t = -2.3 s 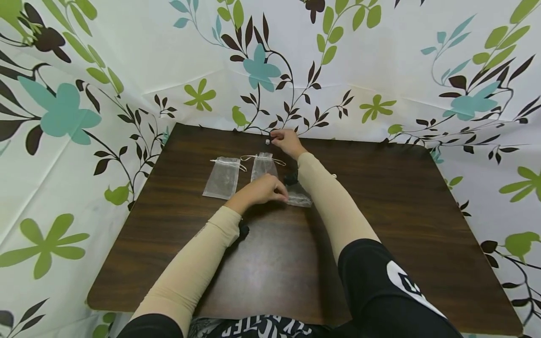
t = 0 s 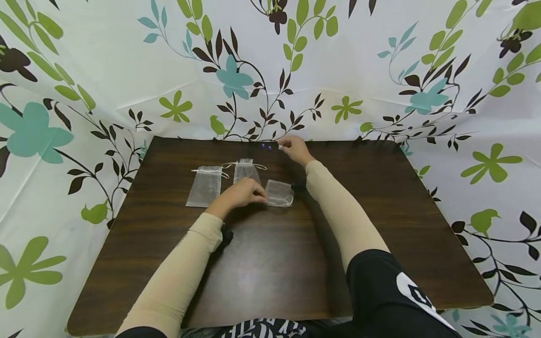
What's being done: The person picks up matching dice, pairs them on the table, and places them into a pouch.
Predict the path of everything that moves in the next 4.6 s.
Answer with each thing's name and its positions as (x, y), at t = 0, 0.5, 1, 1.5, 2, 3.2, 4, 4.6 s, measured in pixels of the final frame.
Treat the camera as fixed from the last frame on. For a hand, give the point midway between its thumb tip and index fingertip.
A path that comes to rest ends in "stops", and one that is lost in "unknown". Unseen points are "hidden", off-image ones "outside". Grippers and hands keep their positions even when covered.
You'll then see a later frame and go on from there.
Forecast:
small white die: (281, 147) (308, 156) (319, 171) (319, 175) (317, 175) (316, 176) (314, 173) (307, 161)
right hand: (277, 145) (305, 153) (317, 170) (317, 175) (316, 175) (311, 177) (309, 171) (302, 160)

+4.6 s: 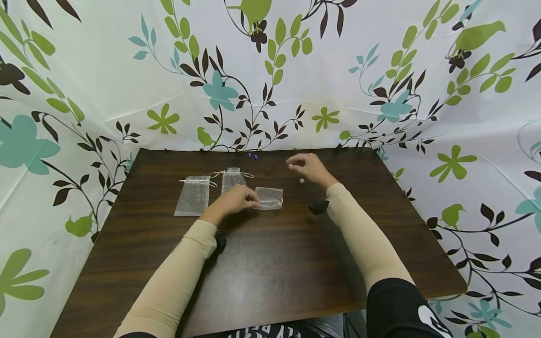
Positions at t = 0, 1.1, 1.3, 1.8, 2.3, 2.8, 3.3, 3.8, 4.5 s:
small white die: (291, 166) (271, 187) (266, 201) (268, 206) stops
right hand: (286, 165) (265, 189) (265, 190) (270, 183) (284, 172) (298, 173) (297, 179) stops

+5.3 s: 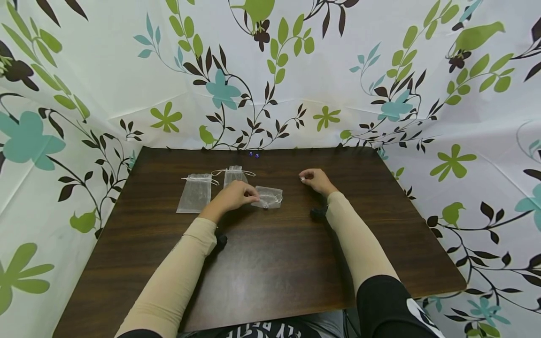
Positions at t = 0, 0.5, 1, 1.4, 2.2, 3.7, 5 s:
small white die: (303, 178) (299, 177) (292, 171) (283, 174) (258, 203) (263, 203) (262, 206)
left hand: (256, 202) (256, 201) (256, 201) (256, 200) (255, 200) (256, 180) (246, 177)
right hand: (299, 179) (295, 175) (288, 171) (277, 174) (267, 184) (277, 183) (291, 179)

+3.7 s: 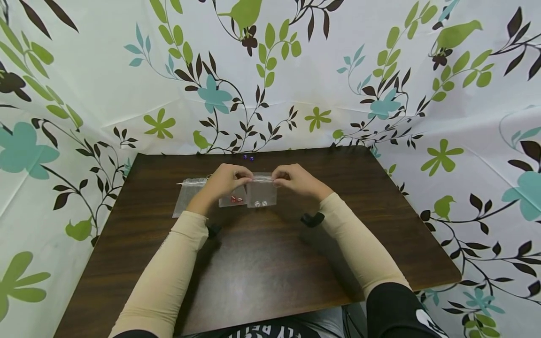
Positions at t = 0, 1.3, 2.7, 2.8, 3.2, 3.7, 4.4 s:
left hand: (249, 181) (239, 179) (181, 176) (174, 181) (174, 191) (175, 195) (171, 178)
right hand: (270, 183) (284, 179) (233, 177) (224, 180) (203, 186) (199, 195) (192, 180)

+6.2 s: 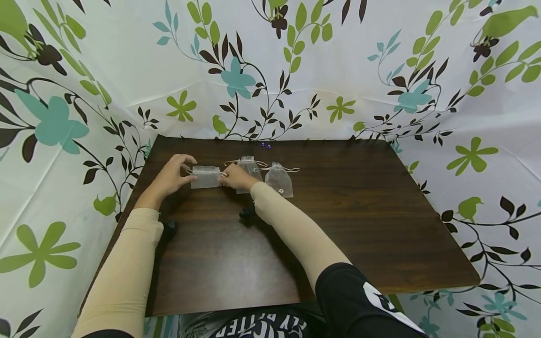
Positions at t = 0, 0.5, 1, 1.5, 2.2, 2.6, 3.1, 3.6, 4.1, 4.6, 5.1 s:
small blue die: (269, 146) (269, 146) (269, 146) (269, 146) (269, 146) hidden hidden hidden (260, 143) (266, 142) (280, 143)
left hand: (190, 170) (192, 178) (191, 180) (190, 181) (188, 181) (189, 180) (188, 179) (188, 182) stops
right hand: (216, 184) (218, 185) (219, 186) (216, 186) (235, 154) (259, 141) (260, 142) (259, 142) (259, 144) (263, 141) (278, 141)

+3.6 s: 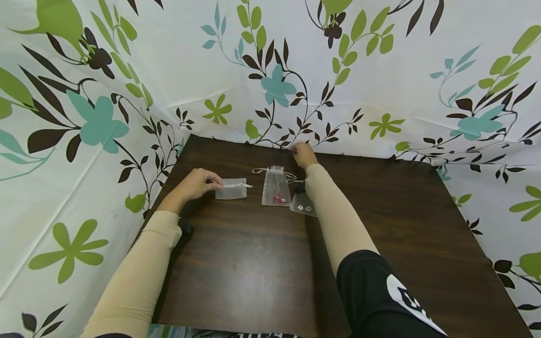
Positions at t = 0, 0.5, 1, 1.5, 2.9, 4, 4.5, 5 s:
small blue die: hidden (293, 152) (299, 152) (314, 154) hidden hidden hidden (324, 166)
small blue die: (299, 158) (299, 158) (299, 158) (299, 158) (299, 158) (302, 159) (321, 158) (330, 165)
right hand: (291, 151) (291, 153) (296, 150) (312, 151) (304, 155) (301, 158) (320, 154) (329, 163)

